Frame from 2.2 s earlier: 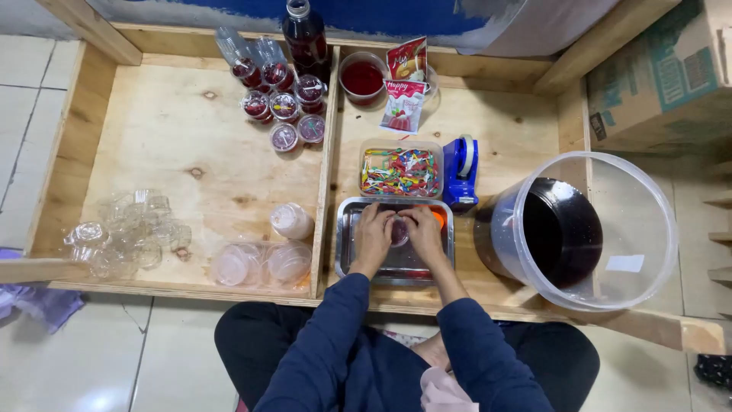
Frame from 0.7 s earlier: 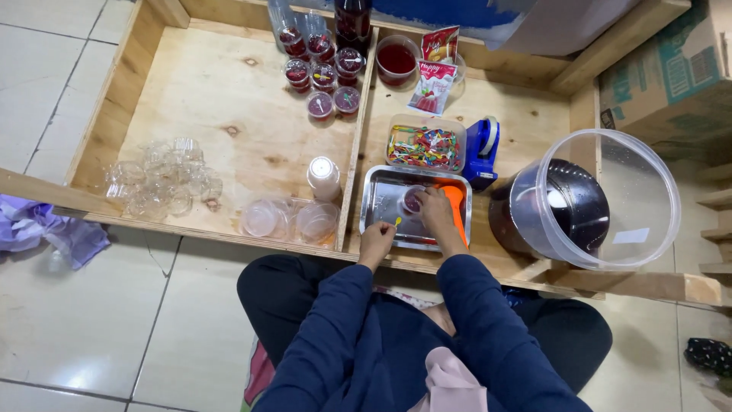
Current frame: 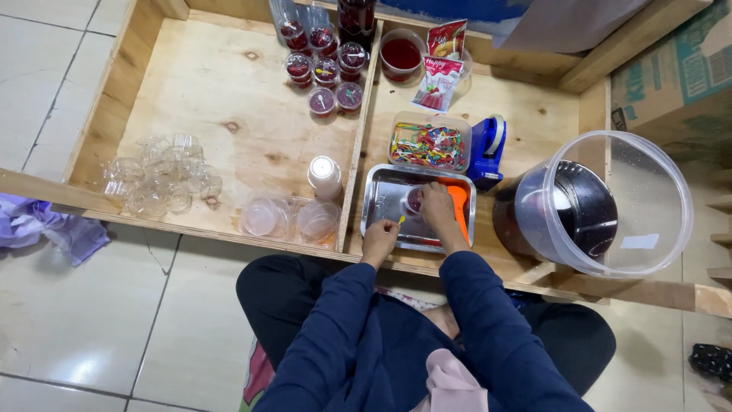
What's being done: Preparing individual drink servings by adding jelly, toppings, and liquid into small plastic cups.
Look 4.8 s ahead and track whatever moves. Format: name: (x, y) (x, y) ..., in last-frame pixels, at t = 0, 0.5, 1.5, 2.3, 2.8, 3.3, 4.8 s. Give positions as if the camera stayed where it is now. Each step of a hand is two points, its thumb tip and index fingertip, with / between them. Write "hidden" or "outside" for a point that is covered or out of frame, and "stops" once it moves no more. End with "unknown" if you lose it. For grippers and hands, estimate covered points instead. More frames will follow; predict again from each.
small yellow plastic spoon: (400, 221) (404, 217) (414, 197) (417, 194) (420, 195) (415, 197) (411, 202)
left hand: (397, 228)/(396, 229) (399, 223)/(397, 227) (412, 206)/(410, 209) (413, 205)/(409, 205) (403, 199)/(401, 192) (401, 197)/(395, 194) (405, 207)/(399, 203)
right hand: (419, 199)/(423, 195) (416, 204)/(420, 200) (422, 208)/(422, 207) (429, 209)/(427, 209) (427, 207)/(427, 207) (416, 204)/(417, 206) (423, 206)/(427, 202)

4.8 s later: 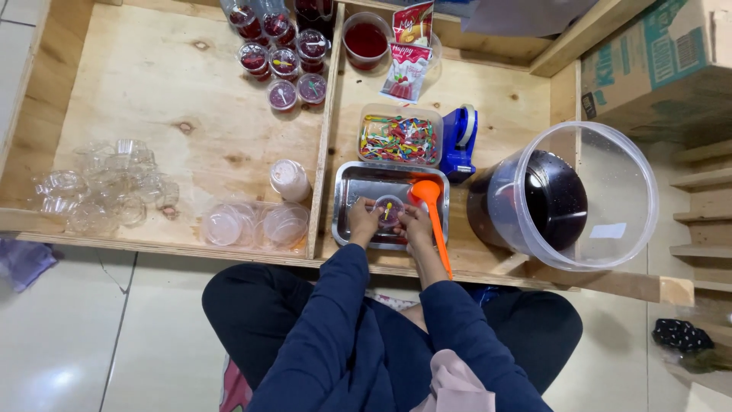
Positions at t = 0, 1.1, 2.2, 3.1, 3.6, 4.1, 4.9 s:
lidded cup of red drink: (389, 212) (317, 139) (242, 115) (244, 99) (247, 93) stops
small yellow plastic spoon: (388, 211) (316, 138) (241, 114) (242, 96) (245, 91) stops
small clear plastic cup: (285, 175) (285, 175) (285, 175) (285, 175) (285, 175) (285, 171) (420, 209)
left hand: (383, 211)/(376, 207) (296, 150)/(295, 146) (227, 121)/(223, 117) (223, 103)/(213, 105) (241, 152)/(237, 145) (241, 181)/(238, 175) (418, 220)/(414, 215)
right hand: (401, 211)/(405, 206) (333, 151)/(336, 127) (278, 117)/(253, 113) (271, 126)/(262, 103) (260, 135)/(260, 123) (264, 184)/(265, 146) (419, 236)/(449, 206)

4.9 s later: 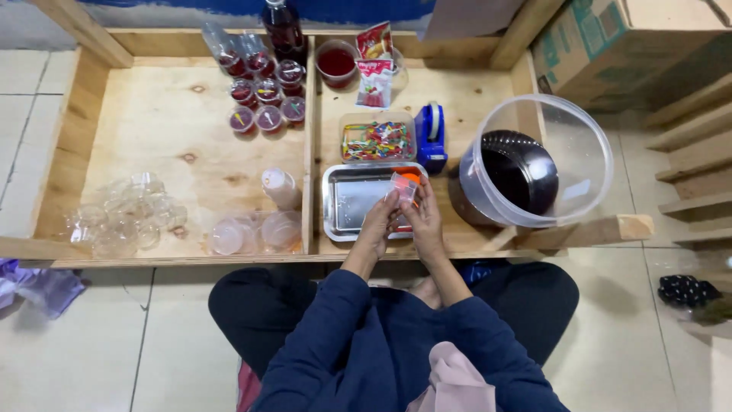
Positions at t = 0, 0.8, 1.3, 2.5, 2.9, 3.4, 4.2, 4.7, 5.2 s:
orange ladle: (412, 181) (418, 187) (525, 161) (493, 186) (510, 184) (511, 174) (512, 158) (497, 184) (491, 158)
small clear plastic cup: (403, 190) (371, 207) (449, 151) (508, 143) stops
left hand: (397, 191)/(396, 193) (394, 211)/(361, 197) (472, 170)/(436, 133) (516, 163)/(500, 122) (516, 164)/(498, 126) (511, 163)/(494, 125) (514, 165)/(495, 128) (514, 166)/(495, 128) (517, 160)/(494, 124)
right hand: (399, 205)/(423, 175) (429, 222)/(429, 209) (555, 214)/(553, 201) (511, 188)/(510, 185) (530, 176)/(527, 177) (538, 156)/(533, 158) (531, 158)/(523, 157) (511, 181)/(504, 177) (510, 149)/(508, 153)

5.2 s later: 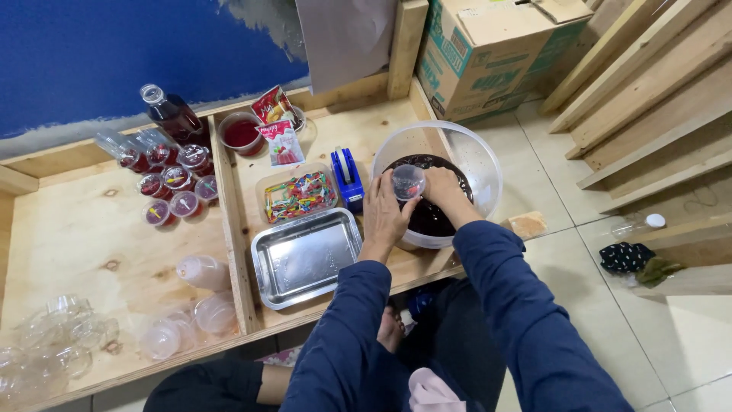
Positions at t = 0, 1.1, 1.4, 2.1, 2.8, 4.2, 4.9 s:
orange ladle: (414, 189) (432, 221) (432, 220) (430, 218) hidden (429, 200) (422, 185)
right hand: (423, 181)/(424, 184) (444, 208)/(443, 210) (451, 185)/(452, 187) (440, 210)/(435, 210) (454, 178)/(455, 183) (444, 199)/(444, 198) (434, 181)/(439, 186)

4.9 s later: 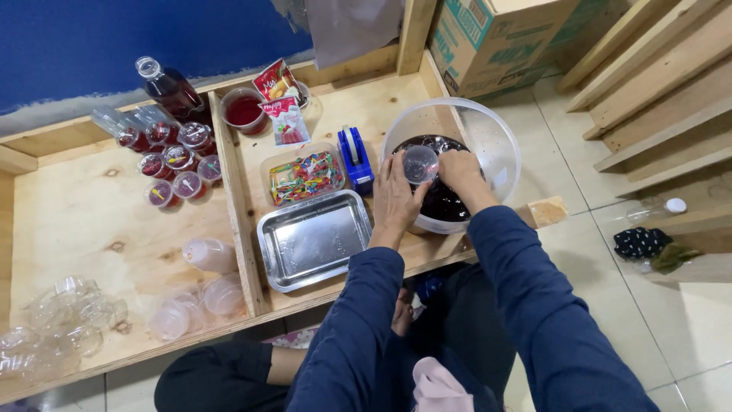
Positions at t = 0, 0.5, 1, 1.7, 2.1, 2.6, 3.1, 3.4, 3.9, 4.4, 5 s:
orange ladle: (432, 168) (446, 186) (448, 194) (452, 204) (453, 200) (454, 195) (434, 195) (430, 207) (426, 193) (431, 176) (441, 178)
small clear plastic cup: (420, 165) (420, 164) (420, 164) (419, 163) (419, 162) (420, 165) (419, 165) (421, 169) (386, 184) (347, 234) (344, 244)
left hand: (431, 184)/(401, 151) (431, 183)/(401, 151) (432, 183)/(402, 151) (431, 181)/(401, 149) (432, 182)/(401, 150) (431, 182)/(401, 151) (431, 184)/(402, 151) (433, 186)/(406, 155) (407, 199)/(372, 168) (366, 244)/(331, 224) (365, 253)/(331, 232)
right hand: (445, 164)/(450, 169) (461, 183)/(461, 186) (470, 170)/(474, 174) (463, 196)/(467, 195) (444, 168)/(448, 174) (469, 186)/(470, 187) (448, 194)/(450, 194) (441, 207)/(442, 206) (436, 196)/(437, 190) (446, 179)/(446, 173) (461, 175)/(459, 174)

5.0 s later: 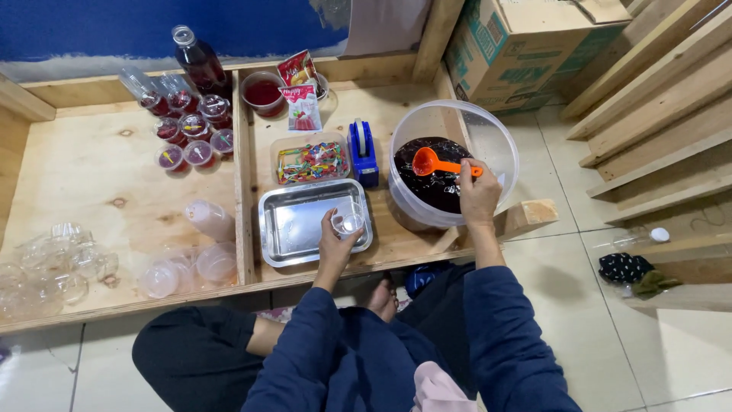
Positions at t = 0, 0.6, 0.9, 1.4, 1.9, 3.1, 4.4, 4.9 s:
orange ladle: (444, 166) (445, 167) (446, 165) (356, 196) (321, 197) (424, 166) (432, 164) (346, 189)
small clear plastic cup: (345, 221) (338, 222) (335, 215) (313, 202) (305, 197) (317, 195) (317, 196) (311, 196)
left hand: (365, 231)/(334, 209) (354, 232)/(325, 210) (349, 226)/(323, 203) (327, 215)/(300, 189) (320, 211)/(292, 186) (331, 207)/(303, 182) stops
right hand: (463, 164)/(460, 164) (491, 164)/(486, 165) (508, 165)/(500, 165) (409, 192)/(403, 191) (351, 209)/(349, 206) (471, 196)/(466, 187) (494, 176)/(484, 172) (392, 191)/(383, 188)

